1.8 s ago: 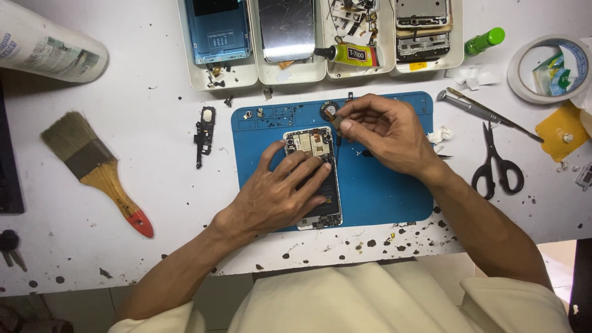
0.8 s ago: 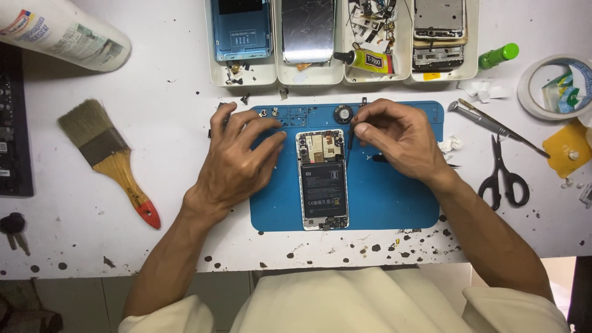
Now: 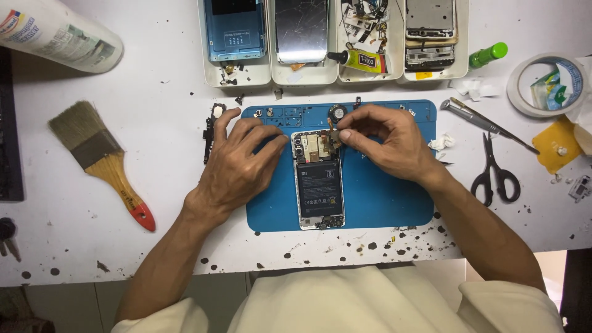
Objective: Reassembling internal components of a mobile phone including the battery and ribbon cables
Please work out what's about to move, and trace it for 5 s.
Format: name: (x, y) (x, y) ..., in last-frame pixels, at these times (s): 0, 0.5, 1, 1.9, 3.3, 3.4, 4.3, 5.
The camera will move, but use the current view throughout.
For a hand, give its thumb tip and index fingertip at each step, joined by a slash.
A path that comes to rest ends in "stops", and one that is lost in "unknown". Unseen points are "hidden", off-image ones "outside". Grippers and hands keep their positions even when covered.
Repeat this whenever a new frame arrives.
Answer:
small orange ribbon cable with square pad: (334, 134) (333, 130) (333, 129) (322, 142) (310, 153) stops
left hand: (280, 144)/(285, 142) (277, 143)/(285, 140) (278, 142)/(285, 139) (280, 143)/(286, 140) (287, 153)/(296, 157) (286, 152)/(296, 157) (283, 147)/(293, 147) (280, 147)/(291, 146)
right hand: (343, 134)/(339, 125) (340, 127)/(333, 119) (342, 128)/(334, 110) (330, 135)/(321, 130) (316, 146)/(309, 146) (316, 147)/(309, 146) (320, 152)/(307, 140) (321, 150)/(311, 126)

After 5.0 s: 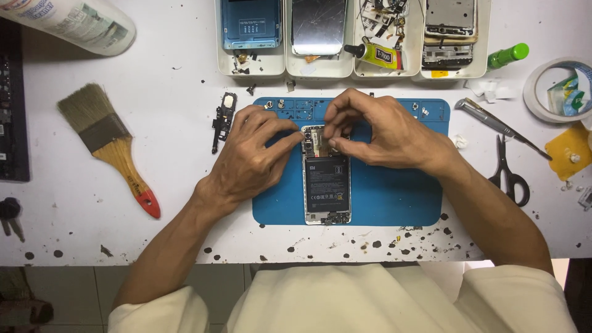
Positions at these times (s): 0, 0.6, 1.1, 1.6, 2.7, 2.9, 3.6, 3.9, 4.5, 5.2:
opened white smartphone with exposed battery: (327, 175) (327, 175) (327, 175) (327, 175) (327, 175) (327, 175) (327, 175) (330, 177) (327, 178) (314, 158)
small orange ribbon cable with square pad: (324, 143) (321, 145) (323, 148) (328, 137) (325, 148) (333, 133) (353, 113) (365, 116) (387, 140) (383, 149)
left hand: (290, 138)/(301, 138) (289, 137)/(300, 137) (288, 136)/(299, 136) (288, 136)/(300, 134) (289, 137)/(304, 135) (290, 137)/(304, 133) (322, 170)/(296, 124) (361, 189)/(307, 137) (332, 204)/(323, 132) (301, 181)/(343, 123)
right hand: (333, 144)/(324, 118) (331, 143)/(310, 120) (333, 149)/(317, 127) (339, 138)/(322, 97) (335, 148)/(315, 118) (343, 130)/(327, 101) (361, 115)/(351, 79) (371, 123)/(362, 85) (391, 143)/(381, 116) (386, 156)/(377, 126)

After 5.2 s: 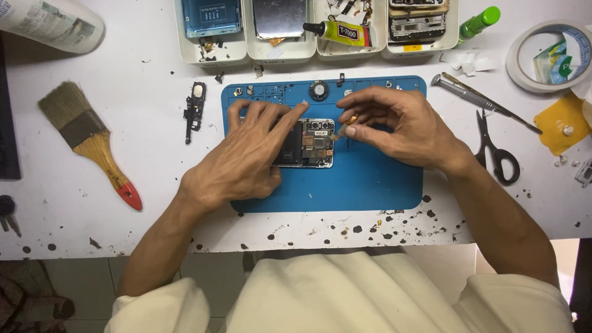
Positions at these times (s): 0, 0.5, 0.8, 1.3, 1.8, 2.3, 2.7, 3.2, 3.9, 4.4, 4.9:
small orange ribbon cable with square pad: (344, 129) (336, 140) (338, 136) (336, 138) (330, 140) (323, 142) (327, 144) (332, 138) (331, 138) (337, 124) (339, 126)
left hand: (270, 166)/(304, 104) (297, 161)/(304, 152) (297, 163)/(301, 157) (296, 164)/(298, 160) (295, 166)/(296, 162) (296, 164)/(295, 161) (296, 164)/(298, 160) (299, 166)/(311, 156) (298, 166)/(307, 156) stops
right hand: (347, 135)/(337, 105) (339, 140)/(329, 130) (341, 142)/(330, 126) (341, 144)/(330, 128) (335, 144)/(322, 128) (330, 146)/(319, 129) (334, 142)/(319, 128) (339, 138)/(327, 117) (339, 138)/(329, 111) (341, 132)/(340, 84) (345, 127)/(346, 82)

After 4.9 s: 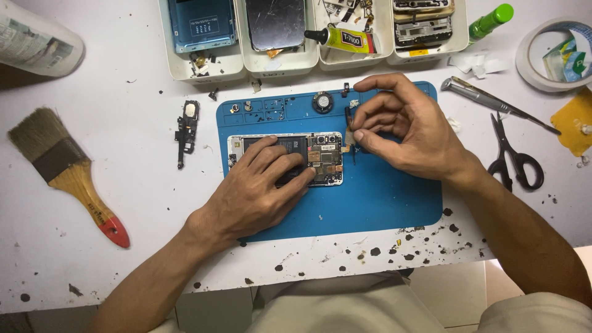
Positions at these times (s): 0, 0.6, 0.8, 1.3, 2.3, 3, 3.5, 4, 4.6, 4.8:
small orange ribbon cable with square pad: (351, 138) (325, 160) (322, 161) (324, 161) (324, 163) (321, 162) (322, 162) (322, 155) stops
right hand: (357, 139)/(356, 89) (327, 166)/(324, 127) (327, 166)/(323, 128) (328, 166)/(323, 131) (327, 164)/(332, 155) (324, 168)/(328, 162) (328, 167)/(330, 153) (329, 154)/(330, 146) (327, 148)/(330, 142) (324, 153)/(325, 141)

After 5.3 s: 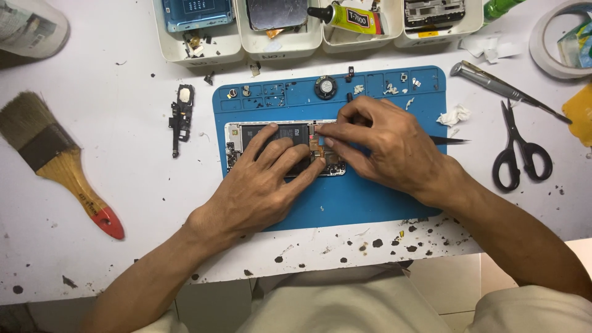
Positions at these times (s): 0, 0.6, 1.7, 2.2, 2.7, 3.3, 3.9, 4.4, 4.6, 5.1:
left hand: (300, 167)/(321, 159) (303, 169)/(316, 161) (308, 173)/(314, 164) (307, 171)/(313, 165) (304, 170)/(311, 166) (300, 168)/(306, 168) (300, 171)/(307, 168) (298, 169)/(307, 167) (300, 169)/(306, 166) (305, 171)/(310, 150)
right hand: (328, 140)/(321, 125) (332, 142)/(319, 126) (326, 150)/(319, 134) (321, 145)/(326, 136) (318, 145)/(320, 135) (328, 139)/(315, 124) (329, 148)/(325, 137) (328, 146)/(330, 144) (325, 147)/(328, 137) (325, 148)/(320, 137)

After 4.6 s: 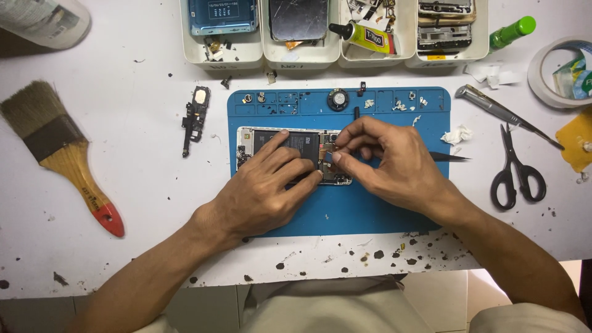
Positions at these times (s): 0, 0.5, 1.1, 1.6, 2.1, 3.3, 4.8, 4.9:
left hand: (311, 176)/(317, 174) (315, 178)/(322, 158) stops
right hand: (337, 156)/(339, 147) (337, 157)/(333, 147) (339, 180)/(336, 170) (337, 182)/(331, 169) (341, 179)/(332, 169) (335, 151)/(333, 138) (348, 165)/(340, 159) (344, 173)/(335, 165)

